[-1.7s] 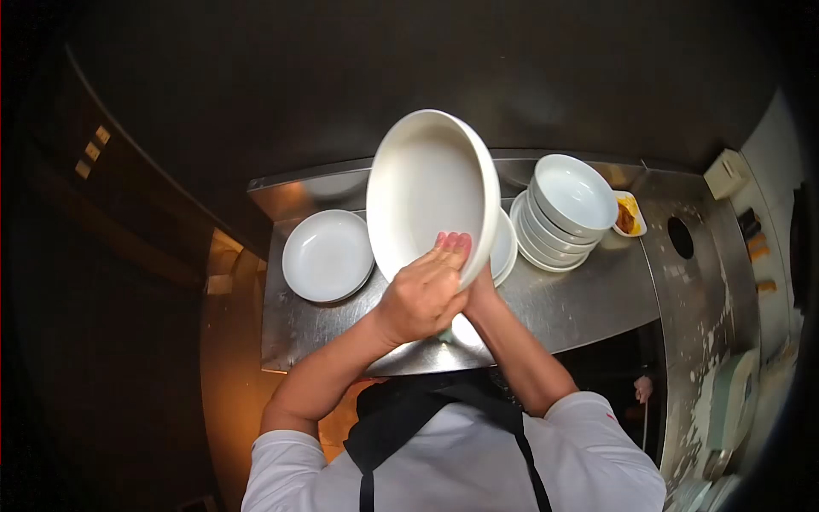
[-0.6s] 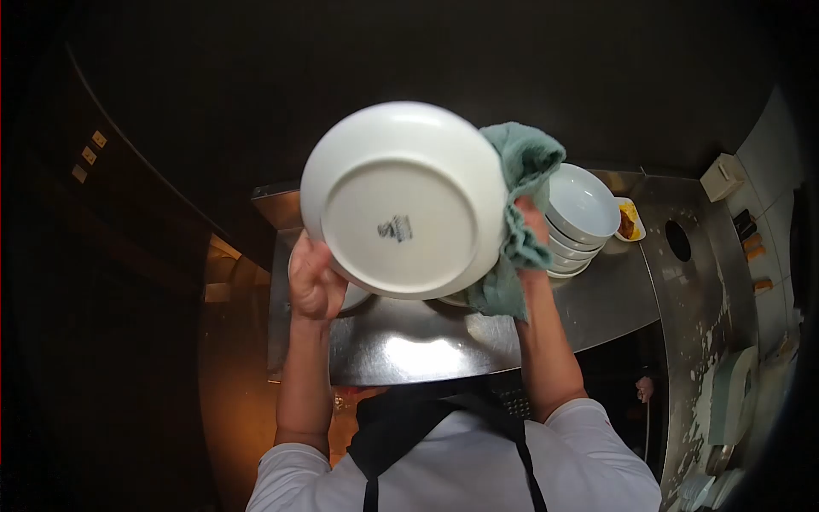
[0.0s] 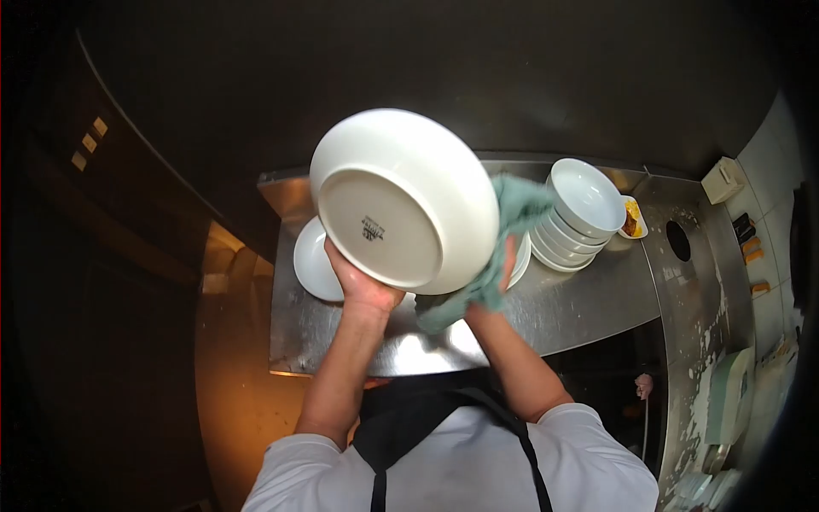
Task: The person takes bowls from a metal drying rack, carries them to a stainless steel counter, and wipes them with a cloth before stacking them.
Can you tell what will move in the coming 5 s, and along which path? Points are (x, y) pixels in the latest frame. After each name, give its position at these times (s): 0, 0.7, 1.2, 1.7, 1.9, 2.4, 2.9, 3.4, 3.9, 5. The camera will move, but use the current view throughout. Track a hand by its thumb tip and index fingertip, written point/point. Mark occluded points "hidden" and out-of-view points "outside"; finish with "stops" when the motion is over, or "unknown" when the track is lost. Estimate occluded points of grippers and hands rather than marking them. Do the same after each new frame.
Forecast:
green cloth: (502, 243) (511, 308) (484, 313) (395, 316) (430, 325) (445, 314) (399, 325) (376, 365) (550, 334) (554, 361)
cream shallow bowl: (403, 201) (405, 345) (406, 342) (401, 343) (400, 337) (402, 338) (403, 342) (405, 335) (409, 350) (344, 248)
left hand: (333, 219)/(373, 197) (415, 390)/(370, 377) (393, 402)/(369, 391) (384, 402)/(374, 385) (385, 397)/(371, 384) (398, 400)/(382, 379) (406, 398)/(367, 365) (399, 394)/(352, 353) (372, 391)/(375, 393) (348, 299)/(349, 286)
right hand: (500, 235)/(481, 218) (531, 308)/(528, 294) (489, 327)/(498, 305) (406, 347)/(381, 324) (424, 352)/(422, 331) (447, 330)/(441, 312) (383, 355)/(376, 319) (384, 370)/(375, 352) (584, 336)/(563, 317) (588, 365)/(568, 345)

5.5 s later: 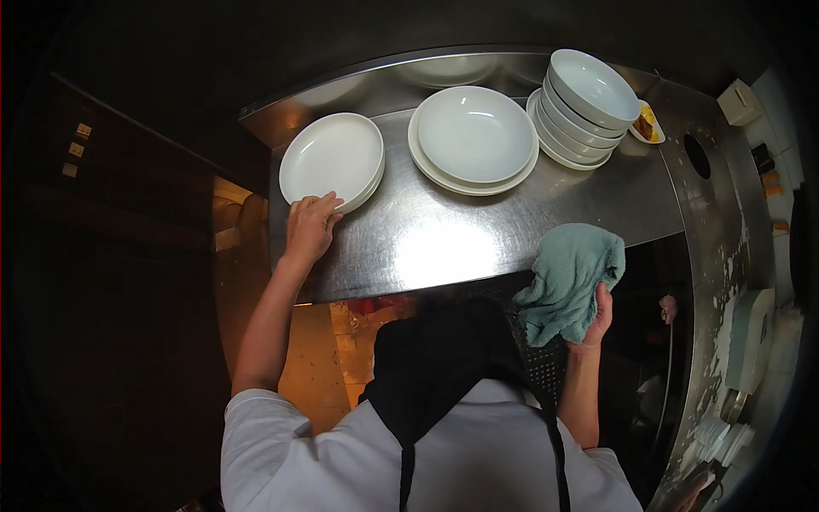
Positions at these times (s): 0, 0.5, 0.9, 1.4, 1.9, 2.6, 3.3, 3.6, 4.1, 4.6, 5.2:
green cloth: (572, 279) (556, 260) (588, 291) (595, 312) (593, 334) (595, 284) (592, 179) (575, 122) (547, 83) (554, 65) (560, 125)
bluish-white shallow bowl: (475, 134) (475, 134) (477, 134) (475, 133) (472, 133) (482, 105) (477, 168) (488, 154) (507, 193) (469, 165) (444, 113)
left hand: (338, 217)/(339, 203) (478, 199)/(475, 168) (473, 189)/(470, 175) (465, 188)/(473, 179) (464, 183)/(466, 174) (478, 65)/(464, 94) (455, 224)/(456, 164) (502, 242)/(507, 208) (503, 293)/(505, 277) (483, 269)/(484, 260) (437, 203)/(464, 180)
right hand: (604, 284)/(582, 261) (586, 271)/(570, 242) (614, 301)/(602, 270) (605, 319)/(605, 288) (604, 339)/(608, 308) (608, 300)/(608, 269) (581, 178)/(584, 162) (544, 168)/(553, 123) (575, 95)/(537, 87) (567, 111)/(532, 48) (543, 132)/(549, 101)

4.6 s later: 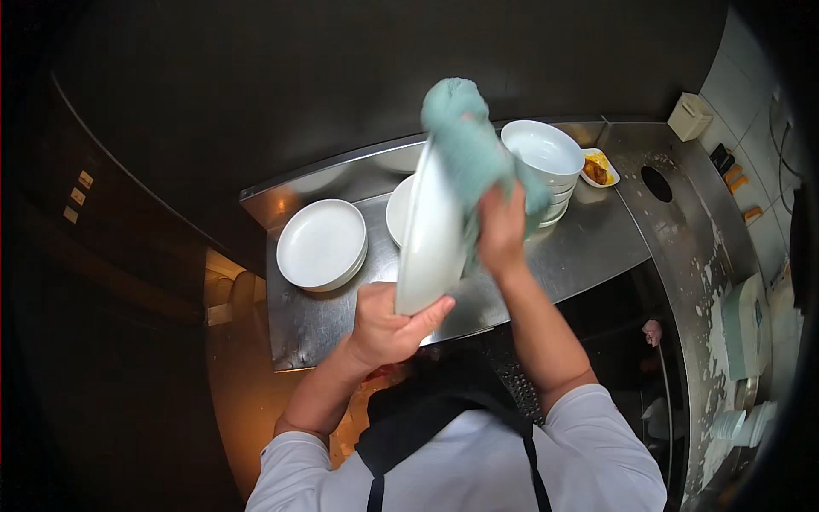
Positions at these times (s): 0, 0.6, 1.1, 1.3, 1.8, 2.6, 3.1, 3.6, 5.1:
green cloth: (471, 151) (497, 190) (460, 229) (465, 219) (404, 260) (428, 208) (402, 182) (453, 267) (516, 275)
bluish-white shallow bowl: (431, 230) (413, 194) (404, 204) (406, 248) (426, 283) (383, 253) (409, 278) (297, 232) (321, 239)
large cream shallow bowl: (399, 211) (399, 211) (399, 211) (399, 211) (399, 211) (399, 211) (399, 211) (399, 211) (386, 198)
left hand: (443, 299)/(443, 293) (410, 261)/(428, 242) (376, 258)/(355, 219) (359, 304)/(350, 245) (351, 286)/(370, 262) (321, 262)/(335, 241) (354, 257)/(361, 250) (258, 252)/(258, 250) (432, 258)/(425, 236)
right hand: (479, 180)/(458, 141) (482, 198)/(489, 173) (441, 244)/(449, 216) (446, 234)/(452, 202) (403, 310)/(363, 278) (443, 240)/(428, 194) (421, 214)/(402, 192) (478, 250)/(449, 239) (536, 283)/(521, 267)

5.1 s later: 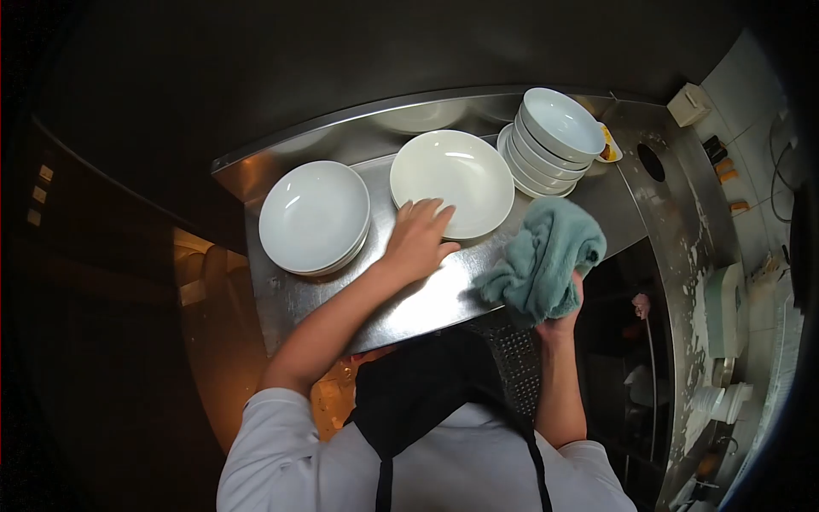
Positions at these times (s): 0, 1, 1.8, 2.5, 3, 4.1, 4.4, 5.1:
green cloth: (548, 260) (487, 262) (437, 253) (528, 219) (518, 215) (541, 216) (588, 202) (596, 147)
large cream shallow bowl: (452, 184) (470, 220) (475, 225) (492, 227) (494, 226) (499, 214) (546, 235) (539, 256)
left hand: (456, 239)/(449, 214) (456, 301)/(455, 288) (452, 290)/(394, 246) (416, 216)/(408, 200) (445, 190)/(442, 174) (438, 191)/(426, 183) (481, 198)/(473, 185) (508, 221)/(503, 206)
right hand: (570, 270)/(552, 251) (493, 292)/(489, 261) (425, 289)/(428, 255) (523, 239)/(538, 218) (515, 240)/(537, 213) (526, 236)/(542, 216) (584, 232)/(565, 212) (585, 216)/(582, 168)

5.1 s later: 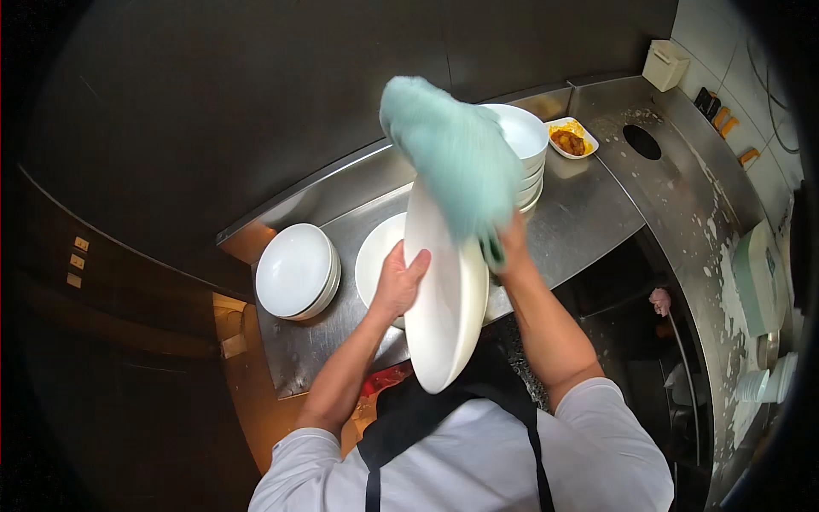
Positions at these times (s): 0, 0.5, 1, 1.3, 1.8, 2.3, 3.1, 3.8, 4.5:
green cloth: (458, 160) (520, 204) (594, 262) (607, 301) (555, 290) (474, 253) (391, 238) (387, 179) (416, 127)
large cream shallow bowl: (445, 282) (407, 189) (543, 236) (558, 278) (498, 290) (422, 243) (414, 204) stops
large white shallow bowl: (383, 262) (383, 262) (383, 262) (332, 272) (320, 337) (298, 373) (257, 235) (302, 239) (297, 258)
left hand: (427, 251)/(429, 238) (343, 213)/(330, 211) (351, 299)/(337, 299) (393, 302)/(392, 290) (348, 403)/(346, 386) (328, 435)/(322, 420) (340, 271)/(361, 248) (327, 246)/(338, 220) (341, 251)/(350, 245)
right hand: (458, 235)/(453, 185) (487, 234)/(491, 209) (567, 272)/(563, 263) (585, 310)/(586, 301) (537, 304)/(545, 291) (453, 256)/(466, 244) (402, 269)/(371, 235) (371, 216)/(371, 166) (421, 178)/(419, 156)

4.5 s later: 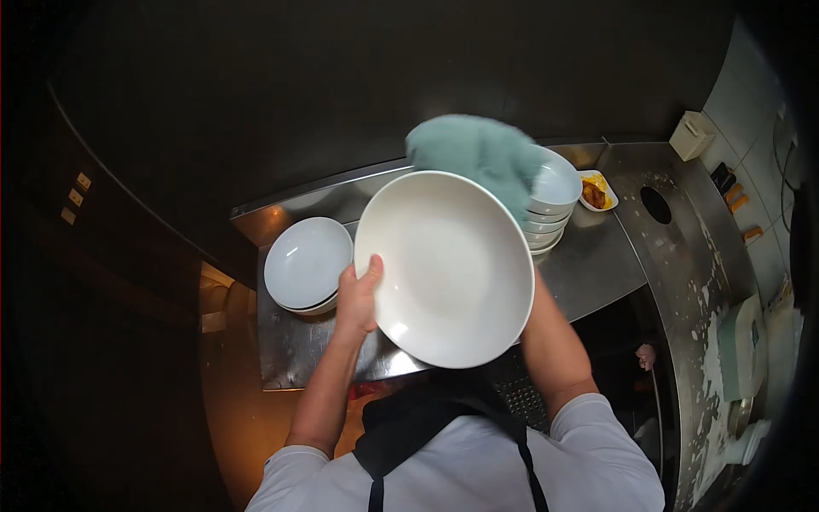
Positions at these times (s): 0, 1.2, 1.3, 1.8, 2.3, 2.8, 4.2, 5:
green cloth: (477, 154) (427, 249) (460, 252) (485, 238) (539, 257) (526, 288) stops
bluish-white shallow bowl: (308, 262) (308, 262) (308, 262) (308, 262) (308, 262) (308, 262) (310, 262) (318, 305)
large white shallow bowl: (444, 269) (394, 260) (396, 233) (433, 182) (399, 257) (423, 261) (414, 243) (414, 243)
left hand: (377, 257)/(383, 252) (384, 238)/(389, 236) (352, 223)/(353, 221) (410, 275)/(407, 241) (367, 290)/(356, 263) (396, 288)/(389, 265) (274, 256)/(266, 252) (286, 331)/(279, 299)
right hand: (474, 203)/(472, 181) (420, 297)/(424, 258) (467, 300)/(443, 269) (473, 227)/(481, 212) (529, 274)/(548, 247) (469, 283)/(468, 301) (403, 302)/(402, 315) (355, 334)/(372, 298)

